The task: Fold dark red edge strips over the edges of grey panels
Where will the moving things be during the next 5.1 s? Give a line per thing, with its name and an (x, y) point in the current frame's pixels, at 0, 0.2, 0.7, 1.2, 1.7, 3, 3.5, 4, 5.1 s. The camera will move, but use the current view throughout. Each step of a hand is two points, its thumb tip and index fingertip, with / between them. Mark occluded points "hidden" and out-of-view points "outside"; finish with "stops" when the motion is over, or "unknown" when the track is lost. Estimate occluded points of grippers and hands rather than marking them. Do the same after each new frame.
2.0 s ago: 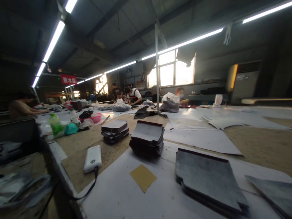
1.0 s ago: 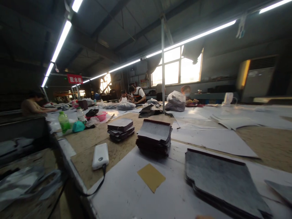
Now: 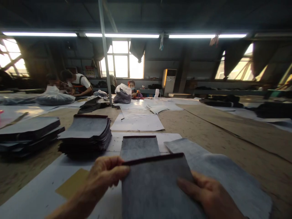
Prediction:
grey panel with dark red edge: (157, 190) (144, 156) (141, 155) stops
grey panel with dark red edge: hidden hidden hidden (201, 164) (209, 165) outside outside outside outside
left hand: (129, 169)/(126, 177) (128, 137)/(125, 142) (126, 138)/(122, 139) (143, 170)/(140, 159) (212, 201)/(219, 199) (215, 197)/(215, 189) (184, 179)/(184, 178) (142, 217)/(149, 201) (141, 206)/(156, 205)

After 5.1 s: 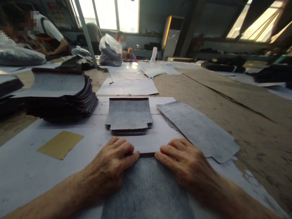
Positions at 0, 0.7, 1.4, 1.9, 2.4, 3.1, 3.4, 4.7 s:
grey panel with dark red edge: (146, 189) (141, 191) (131, 189) (129, 182) (129, 182) (133, 188) (151, 187) (165, 179)
left hand: (128, 157)/(143, 155) (130, 158)/(143, 157) (113, 157)/(129, 157) (103, 159)/(121, 156) (97, 159)/(112, 165) (104, 159)/(108, 169) (103, 155)/(108, 153) (158, 160)/(177, 155)
right hand: (166, 157)/(155, 157) (153, 158)/(148, 165) (146, 161)/(139, 155) (135, 159)/(125, 160) (138, 163)/(117, 155) (137, 166)/(114, 160) (191, 164)/(170, 158) (194, 164)/(176, 155)

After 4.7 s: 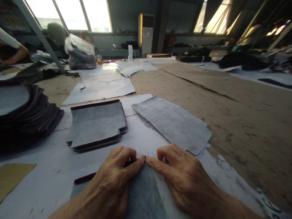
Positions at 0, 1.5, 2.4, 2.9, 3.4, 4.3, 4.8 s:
grey panel with dark red edge: (135, 195) (138, 181) (124, 188) (107, 178) (97, 136) (105, 121) hidden
stack of red-edged grey panels: (98, 128) (98, 128) (98, 128) (98, 128) (98, 128) (107, 126) (107, 122)
left hand: (130, 170)/(151, 159) (137, 171)/(136, 175) (107, 176)/(108, 186) (71, 178)/(72, 187) (68, 112)/(68, 122) (87, 111)/(85, 111) (84, 111)/(78, 96)

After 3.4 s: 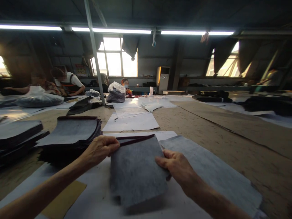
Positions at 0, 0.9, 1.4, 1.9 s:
grey panel with dark red edge: (138, 170) (136, 154) hidden hidden
stack of red-edged grey panels: (128, 140) (136, 160) (142, 157) (132, 180)
left hand: (121, 144)/(118, 152) (123, 142)/(120, 141) (127, 144)/(123, 131) (120, 167)/(121, 149)
right hand: (156, 159)/(153, 161) (142, 151)/(147, 151) (148, 148)/(147, 141) (155, 136)/(148, 154)

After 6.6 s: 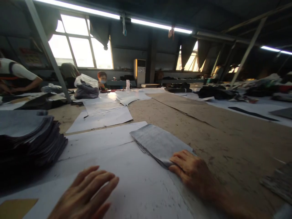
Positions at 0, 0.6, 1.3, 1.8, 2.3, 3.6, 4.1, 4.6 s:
grey panel with dark red edge: (160, 144) (164, 145) (210, 155) (246, 210) outside outside outside outside
stack of flat grey panels: (159, 148) (159, 148) (174, 161) (171, 159) stops
left hand: (102, 201)/(119, 181) (144, 152)/(140, 141) (156, 165)/(160, 154) (148, 156)/(147, 148) (101, 197)/(109, 183) (108, 200)/(122, 201) (96, 198)/(115, 198) (95, 200)/(108, 205)
right hand: (173, 164)/(171, 167) (176, 154)/(180, 165) (209, 147)/(209, 149) (244, 180)/(238, 182) unknown

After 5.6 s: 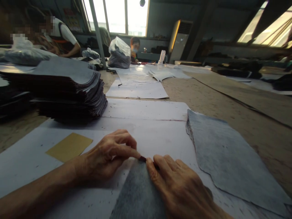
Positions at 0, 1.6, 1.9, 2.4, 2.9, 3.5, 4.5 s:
grey panel with dark red edge: (146, 193) (165, 213) outside outside (194, 218) outside (166, 185)
left hand: (128, 156)/(143, 163) (130, 175)/(139, 159) (188, 186)/(205, 187) (188, 191)/(218, 200) (198, 201)/(221, 201) (172, 192)/(207, 190) (145, 178)/(158, 168)
right hand: (162, 175)/(146, 165) outside outside/(219, 209) outside/(213, 201) outside/(214, 199) outside/(209, 191) unknown

